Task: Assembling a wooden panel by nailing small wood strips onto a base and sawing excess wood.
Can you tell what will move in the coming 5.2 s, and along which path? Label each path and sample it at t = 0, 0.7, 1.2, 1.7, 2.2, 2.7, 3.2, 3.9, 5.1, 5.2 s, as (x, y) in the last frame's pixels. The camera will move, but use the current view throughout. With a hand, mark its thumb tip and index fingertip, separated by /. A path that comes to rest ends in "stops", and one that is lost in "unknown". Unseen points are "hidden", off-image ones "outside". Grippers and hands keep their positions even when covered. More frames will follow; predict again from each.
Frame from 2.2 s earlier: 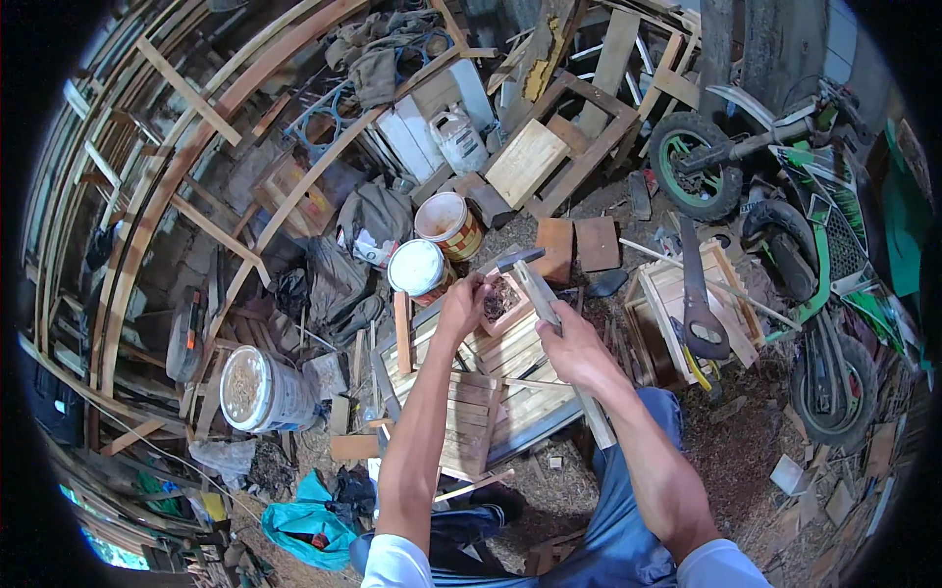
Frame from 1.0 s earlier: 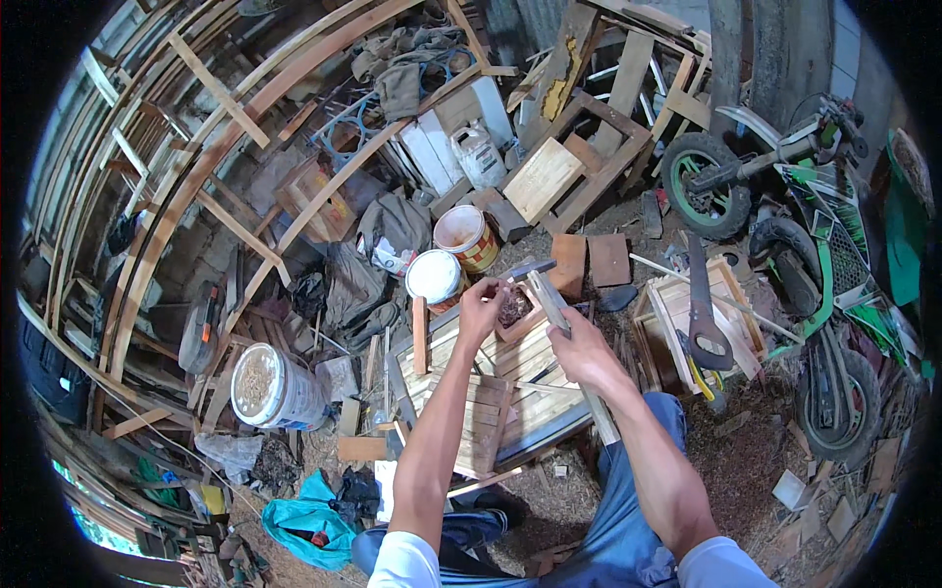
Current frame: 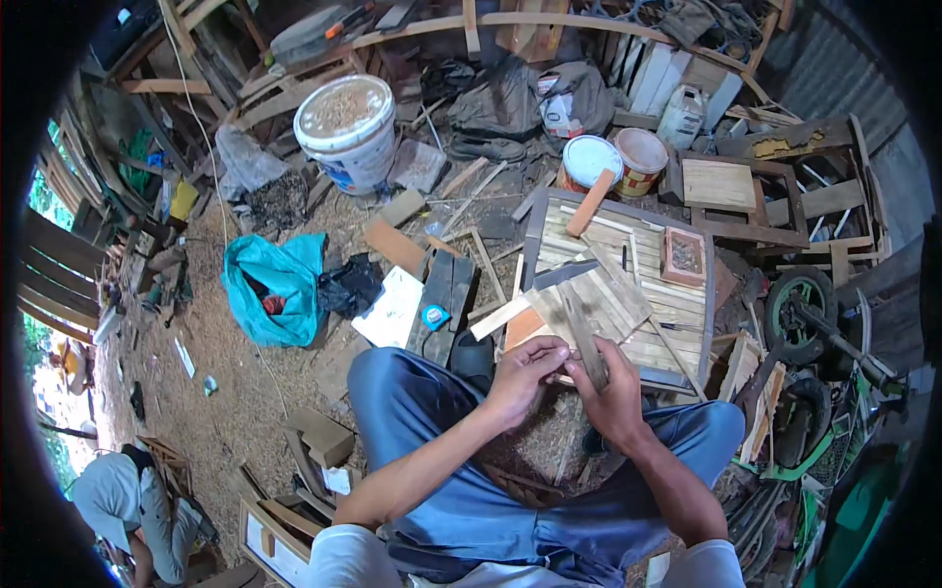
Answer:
wooden-handled hammer: (583, 338) (571, 325) (580, 326) (564, 326) (585, 307) (583, 307) (582, 310) (579, 308) (547, 365) (548, 363)
small nail: hidden hidden hidden hidden hidden (496, 331) (510, 338) (513, 336) (517, 329) (518, 328)
left hand: (561, 348)/(568, 345) (537, 361)/(537, 353) (512, 319)/(507, 320) (505, 321)/(506, 321) (501, 321)/(502, 320) (497, 324)/(498, 321) (510, 339)/(509, 333) (510, 339)/(509, 329) (515, 327)/(512, 319) (517, 329)/(515, 320)
right hand: (571, 366)/(583, 337) (550, 360)/(561, 330) (575, 345)/(587, 324) (562, 343)/(572, 324) (578, 325)/(582, 320) (581, 331)/(584, 317) (580, 334)/(587, 319) (577, 335)/(585, 319) (554, 401)/(563, 379) (553, 399)/(563, 378)

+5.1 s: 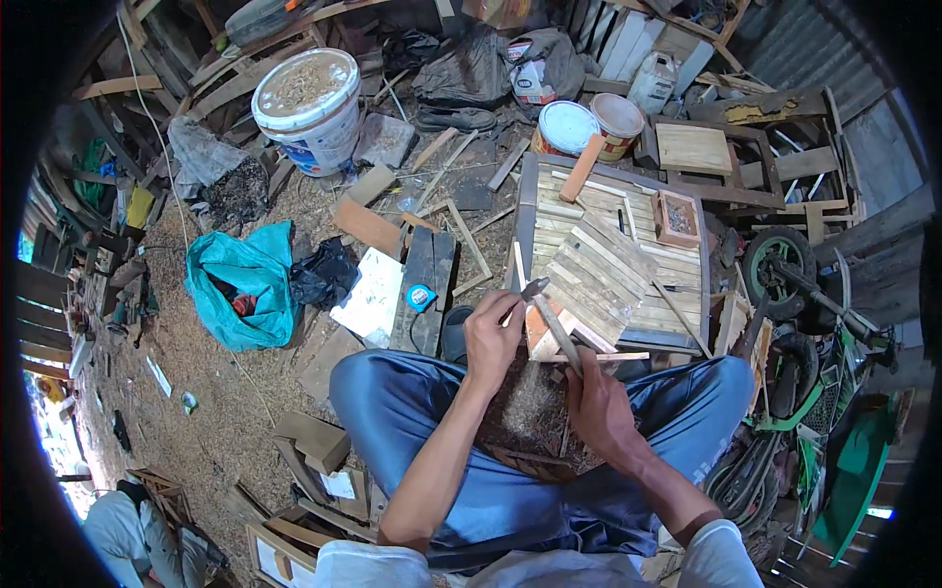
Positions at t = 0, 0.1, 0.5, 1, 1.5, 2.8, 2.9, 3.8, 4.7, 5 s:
wooden-handled hammer: (561, 337) (563, 334) (559, 338) (570, 332) (574, 326) (571, 328) (564, 333) (571, 328) (585, 340) (586, 330)
right hand: (573, 373)/(579, 349) (572, 372)/(580, 348) (567, 369)/(573, 350) (576, 361)/(580, 352) (581, 362)/(587, 351) (575, 364)/(582, 349) (577, 362)/(583, 347) (582, 362)/(586, 340) (592, 377)/(595, 353) (593, 377)/(599, 355)

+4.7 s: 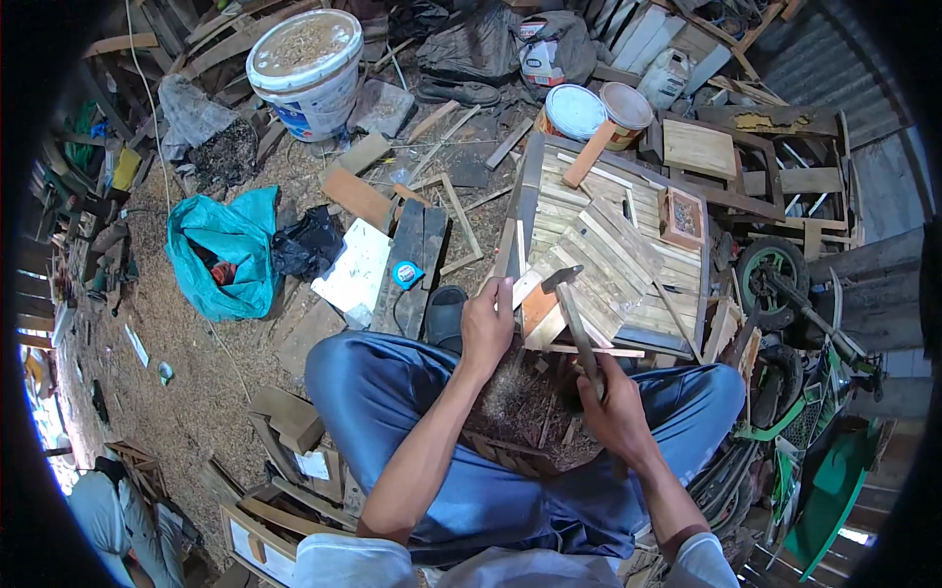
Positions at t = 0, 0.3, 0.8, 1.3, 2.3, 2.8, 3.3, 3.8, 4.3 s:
wooden-handled hammer: (580, 335) (582, 325) (568, 328) (581, 320) (576, 321) (596, 319) (567, 330) (596, 313) (565, 326)

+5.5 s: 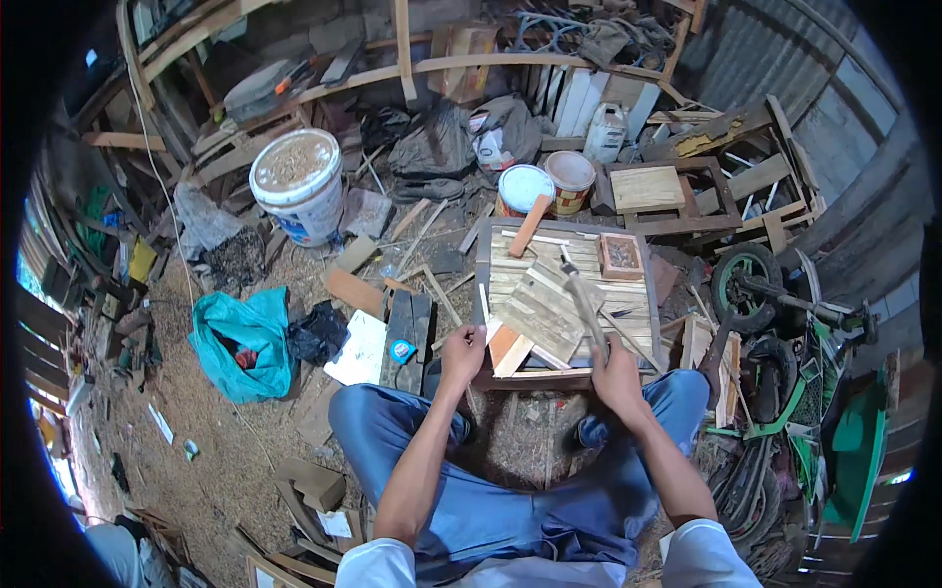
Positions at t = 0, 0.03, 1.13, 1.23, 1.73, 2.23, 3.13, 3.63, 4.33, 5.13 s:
wooden-handled hammer: (589, 313) (590, 311) (628, 314) stops
hand saw with dark handle: (717, 350) (717, 350) (725, 354) (723, 355) (742, 345) (627, 325) (516, 401) (510, 407) (510, 401) (525, 385)
left hand: (481, 322)/(477, 325) (479, 321)/(475, 325) (700, 350)/(698, 343) (700, 355)/(697, 349) (728, 348)/(721, 346) (541, 308)/(535, 301) (482, 343)/(481, 358) (481, 346)/(482, 358) (473, 348)/(481, 360) (487, 344)/(492, 356)
right hand: (593, 346)/(599, 339) (598, 341)/(603, 332) (695, 369)/(696, 368) (683, 380)/(695, 372) (715, 369)/(724, 356) (614, 380)/(605, 389) (519, 442)/(530, 447) (507, 457)/(520, 470) (507, 452)/(514, 467) (533, 432)/(540, 457)

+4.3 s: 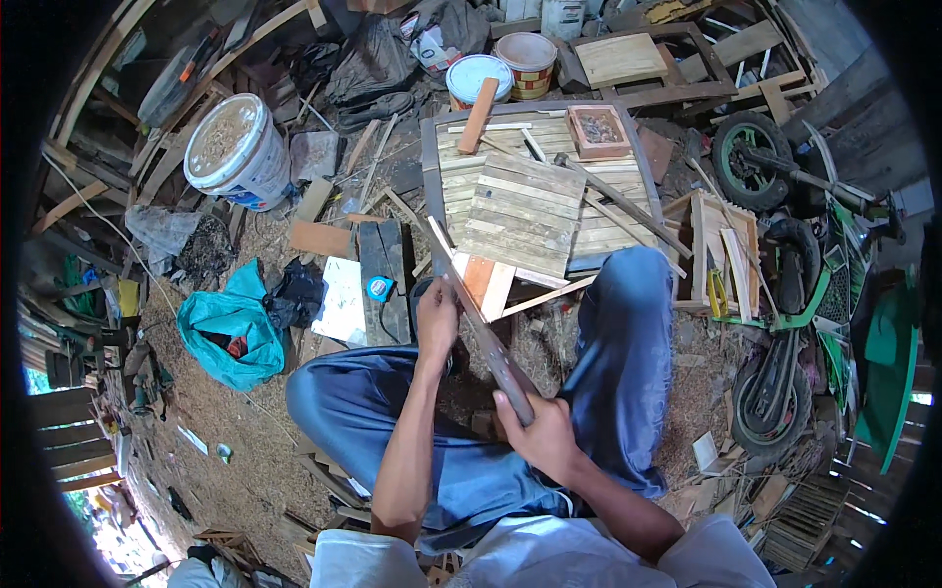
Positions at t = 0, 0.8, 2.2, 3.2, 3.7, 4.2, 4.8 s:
hand saw with dark handle: (484, 338) (500, 316) (489, 324) (489, 323) (473, 309) (494, 342) (483, 297)
right hand: (498, 395)/(512, 408) (522, 368)/(539, 393) (512, 387)/(526, 403) (503, 379)/(515, 393) (495, 377)/(506, 389) (509, 401)/(515, 401) (499, 355)/(515, 376)

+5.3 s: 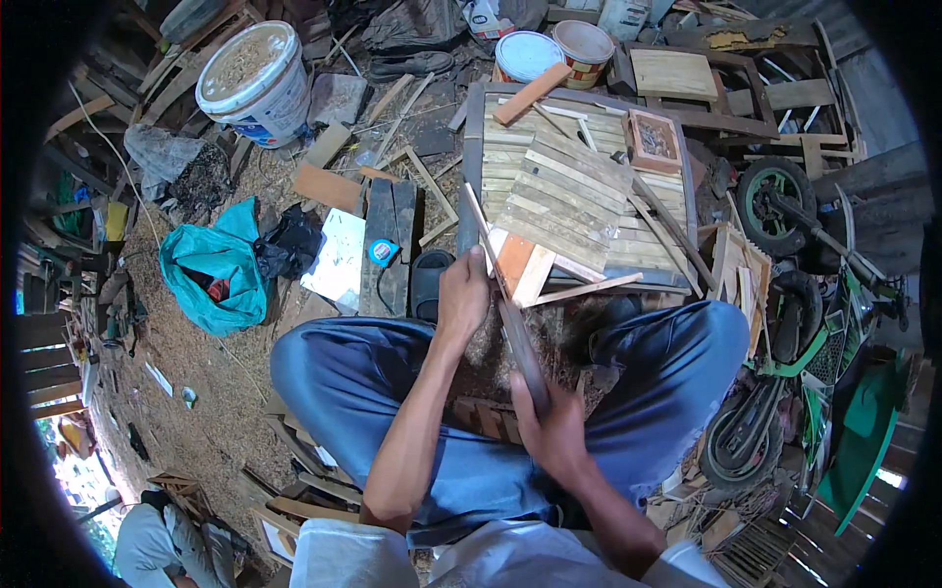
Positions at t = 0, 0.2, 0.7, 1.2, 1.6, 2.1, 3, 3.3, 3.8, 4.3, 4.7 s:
hand saw with dark handle: (509, 312) (523, 324) (500, 283) (511, 328) (516, 331) (546, 368) (510, 310) (532, 374) (511, 305) (489, 275) (490, 274)
right hand: (516, 375)/(522, 390) (528, 391)/(532, 404) (507, 351)/(514, 351) (521, 393)/(525, 385) (523, 393)/(528, 412) (546, 441)/(551, 419) (512, 381)/(517, 381) (537, 440)/(542, 417) (513, 358)/(521, 371) (496, 339)/(508, 361) (494, 338)/(499, 337)

